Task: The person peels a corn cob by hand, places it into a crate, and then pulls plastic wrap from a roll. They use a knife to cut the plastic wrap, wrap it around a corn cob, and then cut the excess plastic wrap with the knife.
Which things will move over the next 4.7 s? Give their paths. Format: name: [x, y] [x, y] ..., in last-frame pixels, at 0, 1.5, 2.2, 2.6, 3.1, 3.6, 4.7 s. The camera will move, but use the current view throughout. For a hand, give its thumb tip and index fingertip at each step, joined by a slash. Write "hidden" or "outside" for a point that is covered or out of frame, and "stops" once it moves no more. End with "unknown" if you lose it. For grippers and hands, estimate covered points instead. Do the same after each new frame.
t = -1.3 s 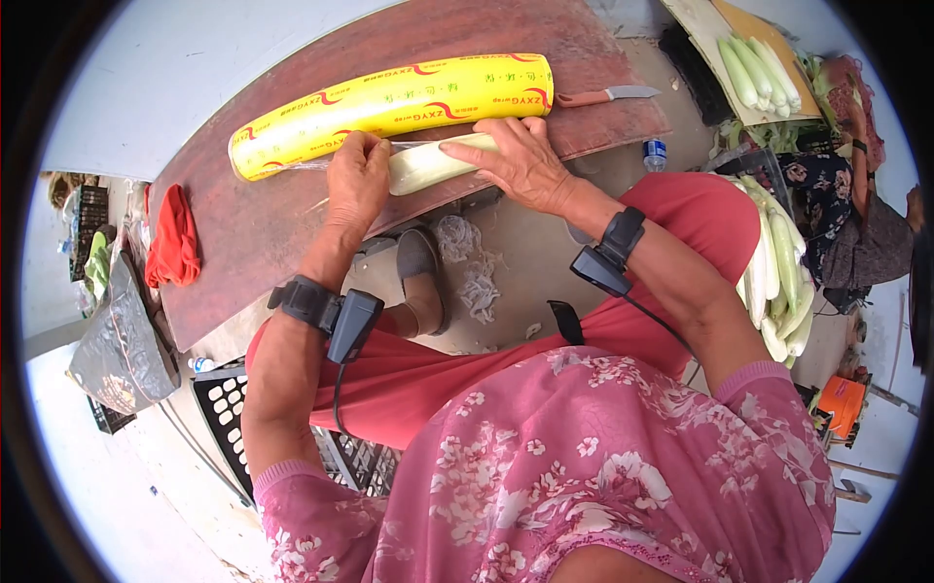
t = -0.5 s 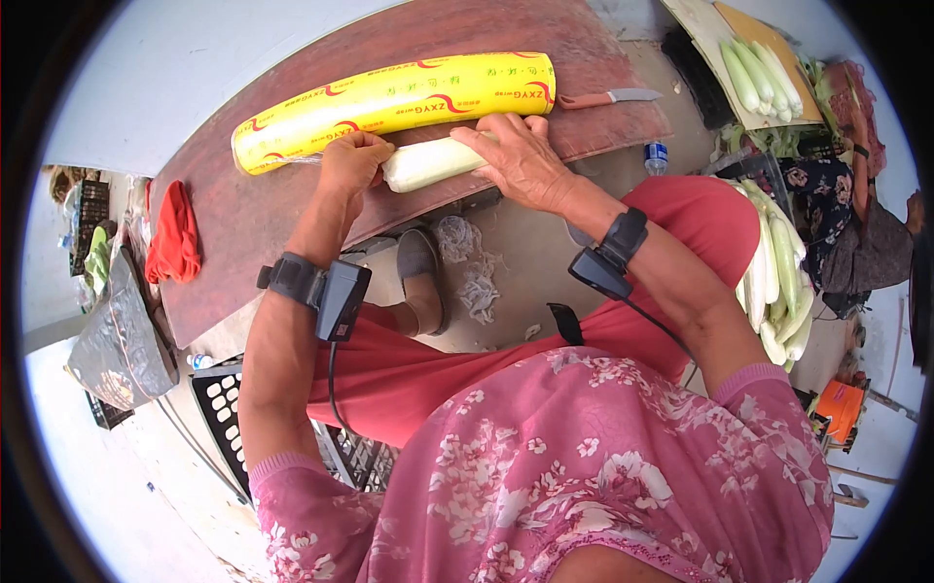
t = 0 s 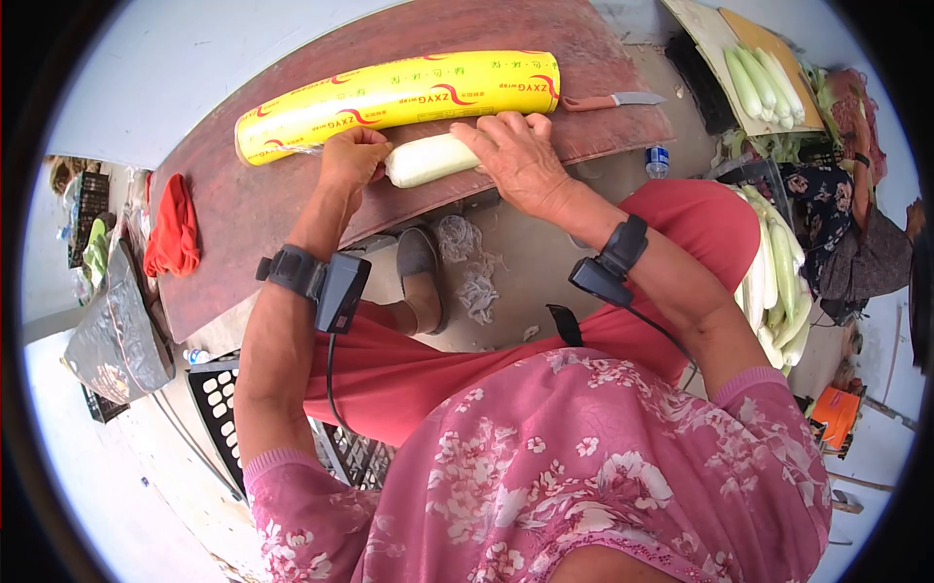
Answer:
pale corn cob: [450, 154] [445, 133] [446, 138] [446, 139] [444, 137] [442, 138] [462, 130]
left hand: [391, 142]/[387, 143] [447, 152]/[425, 123] [447, 154]/[422, 124] [332, 171]/[317, 164] [371, 162]/[369, 149] [408, 158]/[400, 119] [486, 154]/[464, 106]
right hand: [485, 167]/[463, 129] [477, 158]/[458, 115] [483, 140]/[465, 125] [485, 140]/[466, 124] [483, 136]/[468, 127] [483, 138]/[467, 125] [525, 93]/[502, 47]

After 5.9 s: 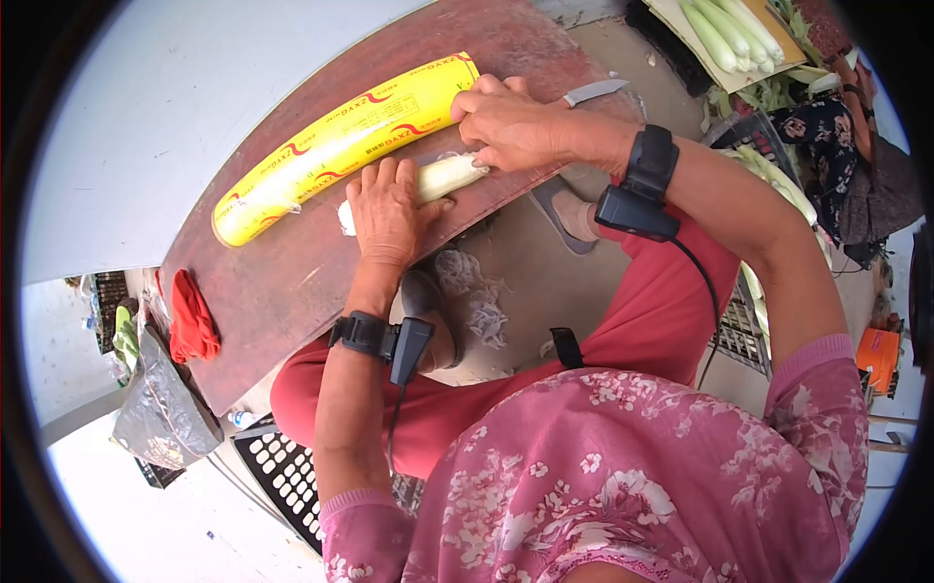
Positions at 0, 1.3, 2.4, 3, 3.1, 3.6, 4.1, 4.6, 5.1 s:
right hand: [485, 157]/[488, 152] [475, 147]/[476, 145] [479, 146]/[478, 143] [469, 153]/[478, 149] [472, 149]/[477, 146] [473, 139]/[474, 139] [465, 154]/[471, 152] stops

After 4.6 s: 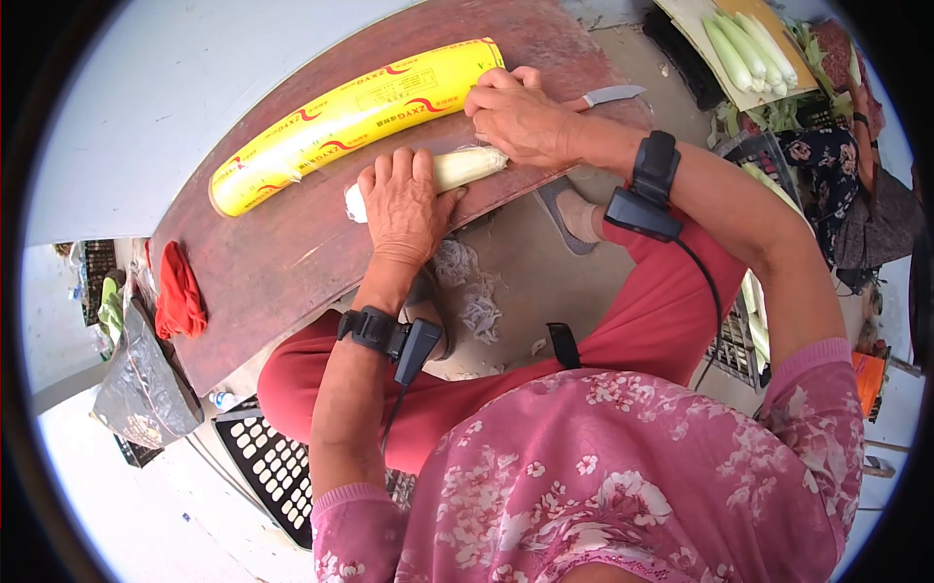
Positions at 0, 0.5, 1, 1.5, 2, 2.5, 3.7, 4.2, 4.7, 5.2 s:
knife with red handle: [590, 99] [590, 99] [590, 99] [590, 99] [588, 101] [586, 102] [344, 143] [348, 145] [358, 143] [359, 146]
left hand: [456, 193]/[428, 161] [456, 192]/[427, 160] [452, 194]/[449, 149] stops
right hand: [485, 138]/[489, 136] [488, 140]/[488, 135] [498, 137]/[492, 135] [504, 145]/[502, 142] [534, 127]/[532, 121] [588, 117]/[579, 90] [362, 123]/[356, 131] [364, 133]/[352, 134] [374, 132]/[364, 135] [375, 139]/[371, 143]

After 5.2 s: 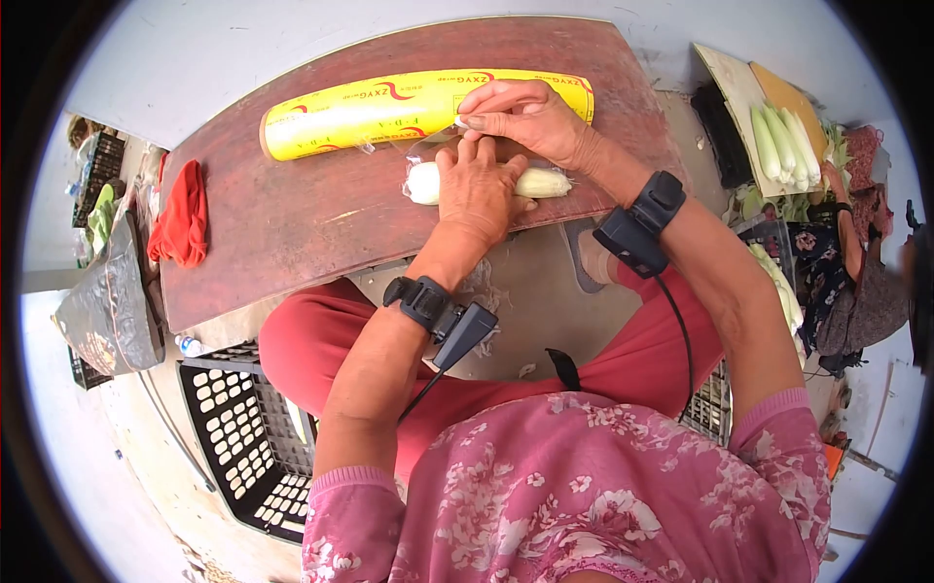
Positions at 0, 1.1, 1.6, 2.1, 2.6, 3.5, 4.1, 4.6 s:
knife with red handle: [463, 122] [472, 124] [457, 136] [472, 127] [489, 129] [650, 130] [654, 142] [645, 154]
right hand: [474, 123]/[467, 125] [482, 131]/[472, 125] [471, 141]/[460, 128] [478, 134]/[470, 121] [497, 134]/[488, 125] [658, 132]/[650, 129] [662, 129]/[656, 135] [627, 155]/[627, 150]

